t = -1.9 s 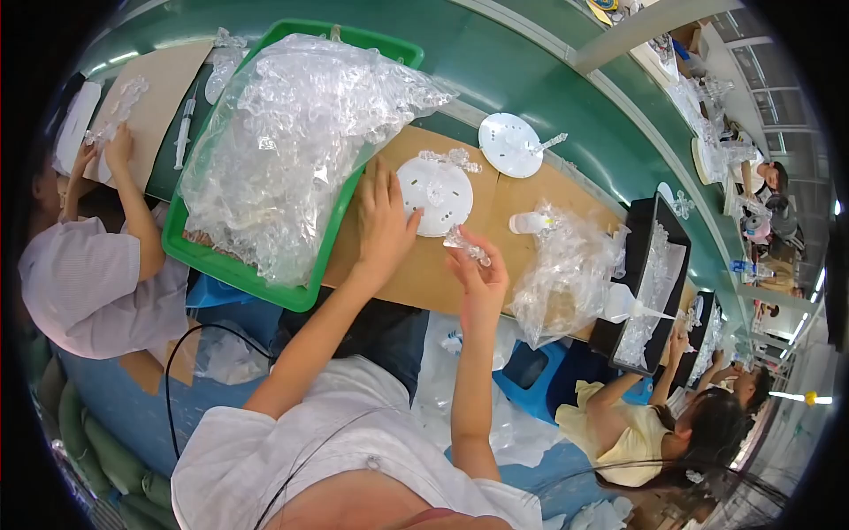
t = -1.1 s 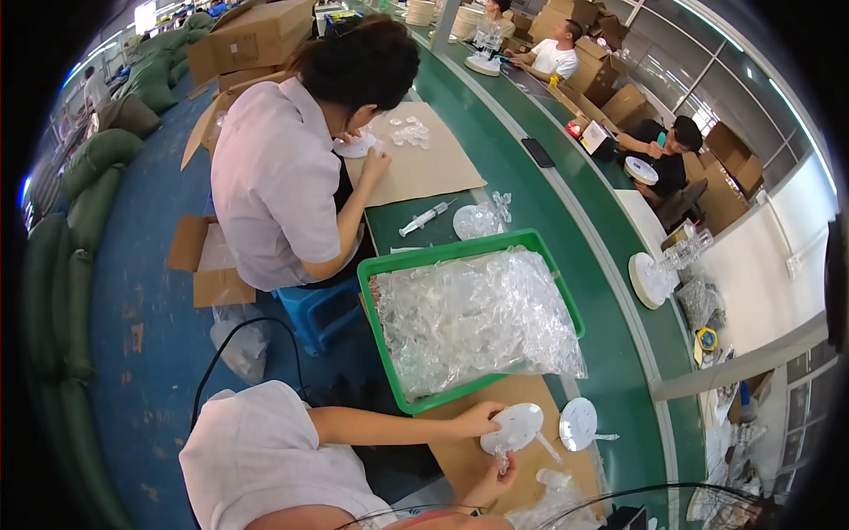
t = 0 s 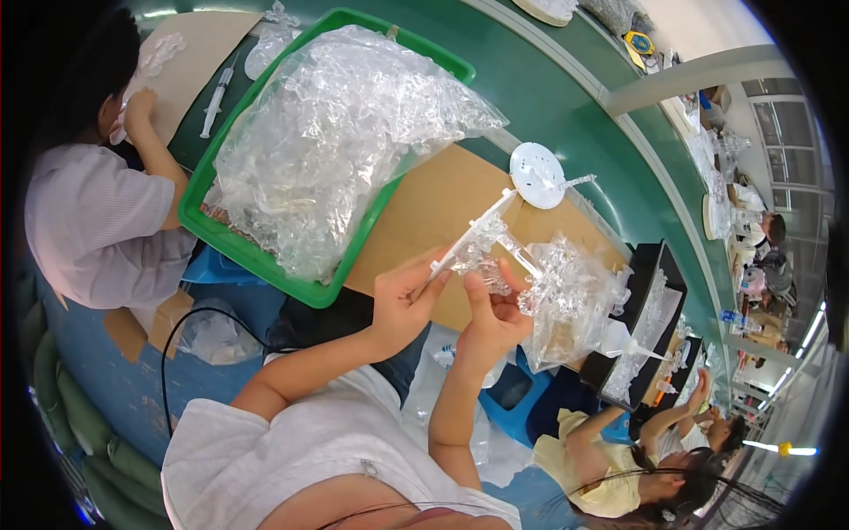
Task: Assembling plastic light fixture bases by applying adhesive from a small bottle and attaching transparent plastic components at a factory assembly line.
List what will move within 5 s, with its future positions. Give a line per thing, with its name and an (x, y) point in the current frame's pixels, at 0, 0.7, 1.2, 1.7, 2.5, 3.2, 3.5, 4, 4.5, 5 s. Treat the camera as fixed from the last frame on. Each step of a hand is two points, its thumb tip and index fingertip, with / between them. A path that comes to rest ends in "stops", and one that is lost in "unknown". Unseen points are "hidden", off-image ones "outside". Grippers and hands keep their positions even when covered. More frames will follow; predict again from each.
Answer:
white round base with clear cross: (472, 233) (446, 225) stops
small glue bottle with yellow tip: (543, 254) (543, 254) (543, 254) (543, 254) (543, 254) (543, 254) (546, 249) (475, 305) (463, 301) (451, 306)
clear plastic figurine: (480, 265) (429, 219) (438, 218) stops
small clear plastic ornament: hidden hidden hidden (605, 320) (450, 289) (438, 252) (447, 242) stops
left hand: (445, 276)/(453, 246) (391, 265)/(391, 259) (406, 311)/(408, 309) (400, 298)/(407, 295) (436, 296)/(443, 283) (416, 288)/(428, 257) (435, 292)/(449, 261) (427, 287)/(450, 261) stops
right hand: (469, 277)/(502, 259) (419, 229)/(434, 214) (577, 298)/(576, 297) (603, 324)/(612, 327) (459, 297)/(475, 291) (449, 259)/(464, 254) (530, 253)/(559, 258) (467, 306)/(487, 295) (452, 301)/(472, 289) (440, 307)/(461, 293)

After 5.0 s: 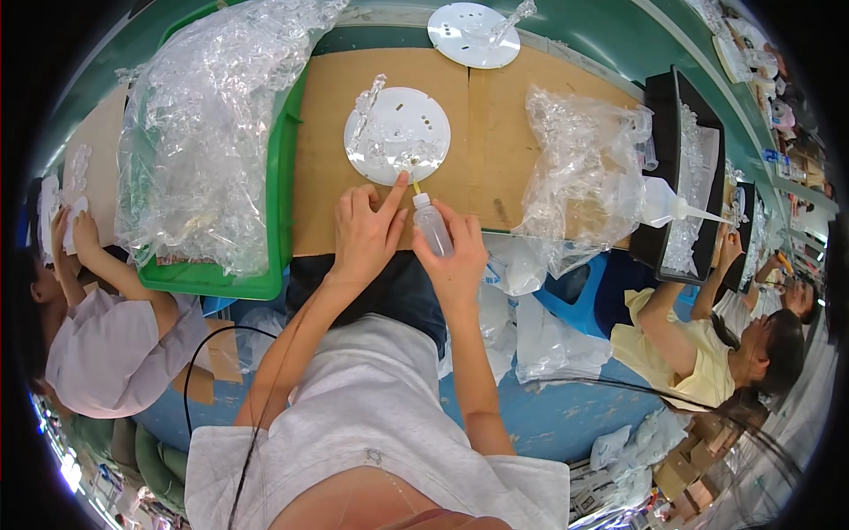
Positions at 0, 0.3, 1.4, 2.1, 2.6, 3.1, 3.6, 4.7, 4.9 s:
white round base with clear cross: (397, 135) (397, 135) (406, 139) (405, 138) (405, 138) (405, 138) (411, 137) outside outside
white round base with clear cross: (474, 34) (474, 34) (474, 34) (474, 34) (474, 34) (474, 34) (474, 34) (474, 34) (502, 39)
small glue bottle with yellow tip: (431, 227) (426, 228) (415, 230) (418, 226) (429, 216) (432, 216) (525, 137) (529, 157) (529, 157)
clear plastic figurine: (379, 134) (379, 134) (395, 144) (392, 144) (392, 144) (392, 144) hidden hidden hidden
left hand: (400, 212)/(407, 175) (392, 214)/(393, 177) (381, 225)/(384, 191) (371, 239)/(374, 212) (368, 240)/(373, 216) (352, 204)/(341, 170) (382, 122)/(369, 107) unknown
right hand: (423, 231)/(439, 205) (415, 234)/(431, 208) (404, 234)/(421, 209) (405, 229)/(423, 205) (417, 218)/(434, 194) (421, 221)/(440, 195) (509, 142)/(542, 130) (533, 52)/(583, 32) (527, 28)/(557, 13)

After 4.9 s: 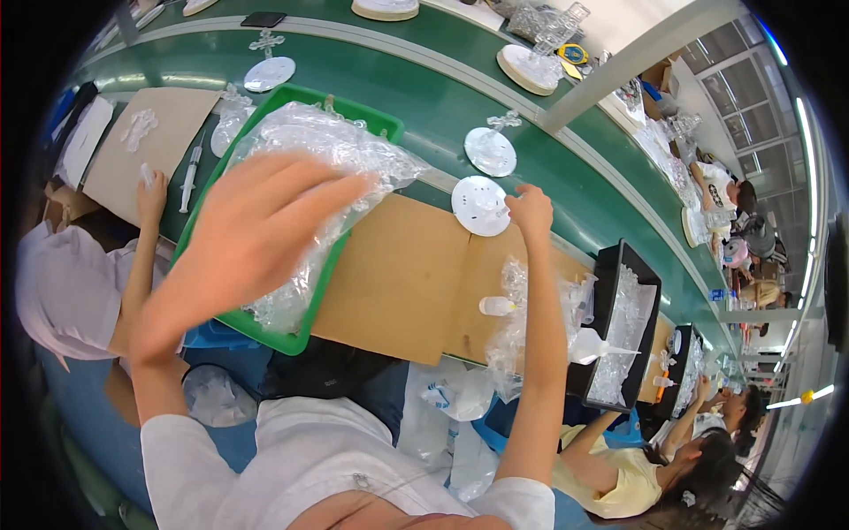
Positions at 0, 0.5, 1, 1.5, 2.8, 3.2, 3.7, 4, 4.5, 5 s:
white round base with clear cross: (482, 205) (405, 245) (390, 257) (390, 257) (411, 279) (408, 295) (420, 300) (429, 302) (423, 297) (397, 267)
clear plastic figurine: hidden hidden (233, 270) (332, 306) (423, 310) (421, 316) (427, 321) (434, 328) (430, 318) (381, 265)
left hand: (306, 218)/(362, 179) (249, 254)/(252, 247) (242, 277)/(243, 264) (326, 315)/(329, 277) (403, 304)/(405, 275) (398, 318)/(402, 301) (408, 325)/(415, 304) (401, 332)/(420, 303) (406, 325)/(418, 299) (364, 307)/(359, 307)
right hand: (501, 199)/(525, 187) (431, 228)/(416, 192) (434, 309)/(436, 272) (360, 306)/(352, 279) (433, 308)/(436, 295) (418, 325)/(438, 308) (434, 332)/(442, 321) (441, 337)/(450, 329) (432, 323)/(447, 316) (373, 271)/(392, 261)

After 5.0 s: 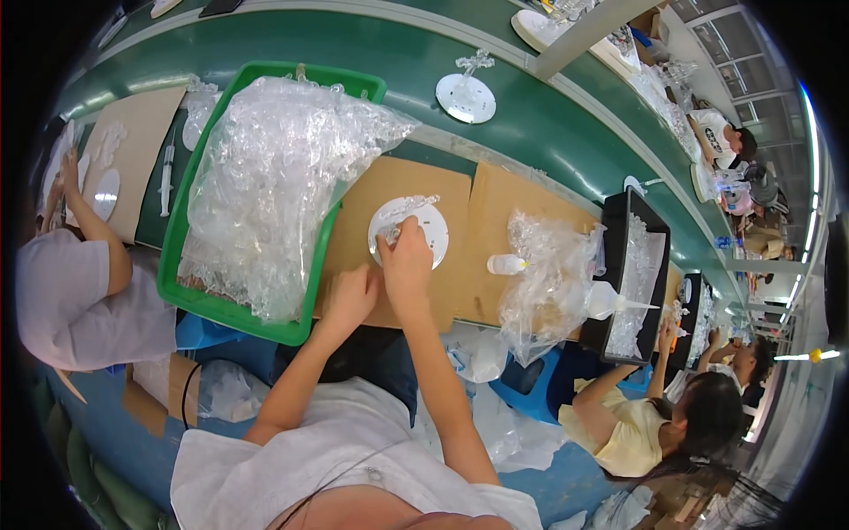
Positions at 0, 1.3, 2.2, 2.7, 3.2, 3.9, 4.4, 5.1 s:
small glue bottle with yellow tip: (505, 265) (505, 265) (505, 265) (505, 265) (505, 265) (505, 258) (419, 309) (401, 310)
small clear plastic ornament: hidden hidden (608, 271) (402, 302) (399, 256) (415, 257) stops
left hand: (375, 278)/(370, 279) (323, 346)/(332, 343) (361, 349)/(371, 348) (402, 293)/(407, 278) (378, 291)/(380, 261) (395, 292)/(406, 263) (385, 288)/(407, 260) (376, 285)/(407, 260)
right hand: (382, 239)/(402, 228) (536, 189)/(536, 168) (589, 275)/(601, 274) (407, 310)/(417, 288) (408, 263)/(420, 253) (490, 262)/(513, 266) (406, 314)/(422, 317) (388, 316)/(406, 319)

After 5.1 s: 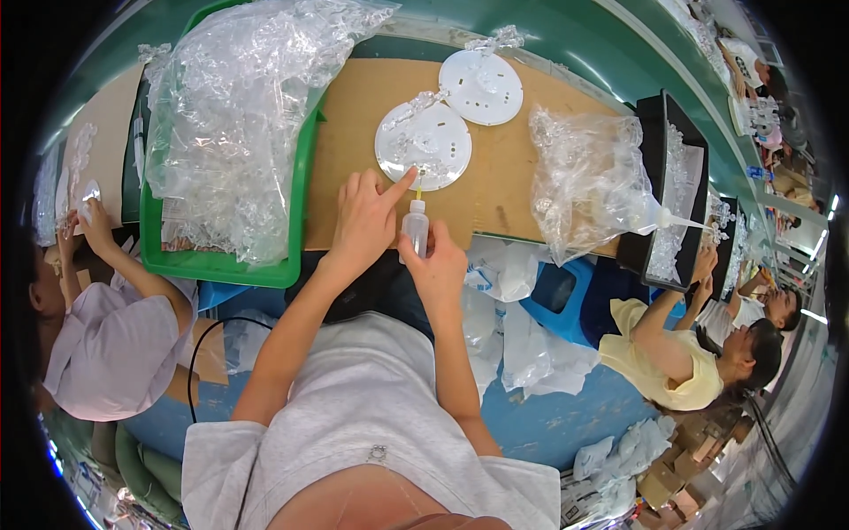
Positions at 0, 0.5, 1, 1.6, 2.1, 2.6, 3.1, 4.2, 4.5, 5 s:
white round base with clear cross: (423, 146) (423, 146) (422, 145) (424, 146) (425, 146) (436, 150) (436, 157) (429, 171) (423, 170) (449, 77)
small glue bottle with yellow tip: (414, 229) (409, 232) (394, 213) (395, 215) (388, 213) (405, 223) (417, 231) (403, 257) (457, 240) (522, 161)
clear plastic figurine: (409, 140) (409, 140) (410, 139) (412, 140) (414, 142) (424, 147) (424, 157) (418, 172) (412, 171) hidden
small clear plastic ornament: (426, 166) (426, 166) (420, 165) (422, 167) (423, 166) (437, 170) (441, 175) (438, 189) (433, 188) hidden
left hand: (385, 204)/(418, 170) (371, 196)/(392, 165) (361, 192)/(372, 156) (361, 189)/(394, 148) (367, 181)/(381, 144) (371, 186)/(392, 153) (368, 187)/(398, 154) (369, 215)/(388, 183) (402, 187)/(397, 154) (436, 43)/(440, 28)
right hand: (402, 237)/(424, 239) (396, 241)/(418, 242) (384, 219)/(408, 225) (388, 221)/(408, 223) (382, 220)/(400, 222) (400, 225)/(412, 228) (413, 235)/(426, 238) (399, 262)/(410, 257) (449, 248)/(472, 228) (499, 174)/(538, 153)

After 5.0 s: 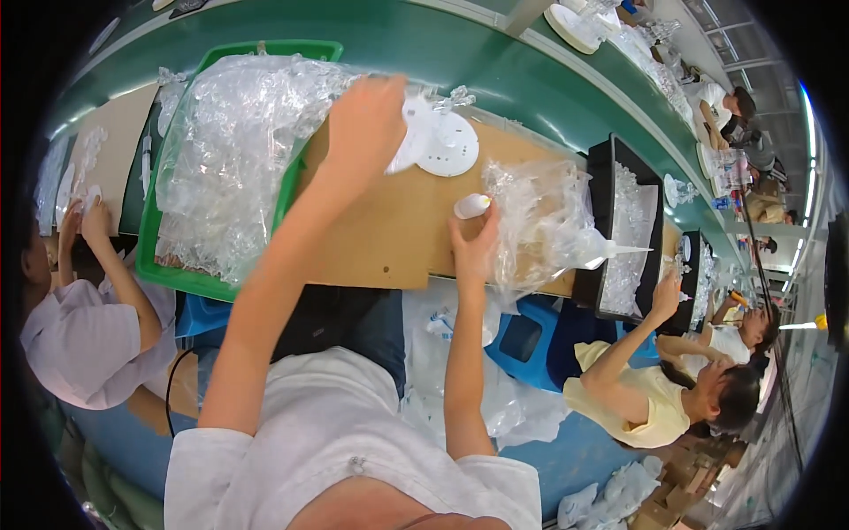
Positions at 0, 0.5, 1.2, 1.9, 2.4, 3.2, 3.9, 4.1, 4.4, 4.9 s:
white round base with clear cross: (402, 132) (405, 68) (395, 59) (515, 86) stops
white round base with clear cross: (446, 143) (446, 143) (383, 155) (368, 162) (368, 162) (368, 162) (378, 162) (384, 172) (394, 186) (394, 184)
clear plastic figurine: hidden hidden hidden hidden hidden (127, 312) (413, 221) (406, 220) (406, 209) (411, 208)
left hand: (394, 103)/(397, 90) (404, 28)/(416, 14) (409, 14)/(417, 7) (216, 215)/(212, 176) (233, 198)/(223, 162) (128, 313)/(121, 294) (355, 164)/(341, 137) (361, 174)/(346, 148) (377, 207)/(373, 183) (380, 237)/(381, 198)
right hand: (452, 222)/(487, 201) (504, 183)/(514, 156) (412, 116)/(425, 106) (434, 172)/(431, 132) (437, 299)/(446, 274) (378, 284)/(386, 253) (417, 227)/(421, 210) (411, 225)/(415, 211) (401, 212)/(411, 199) (409, 218)/(427, 199)

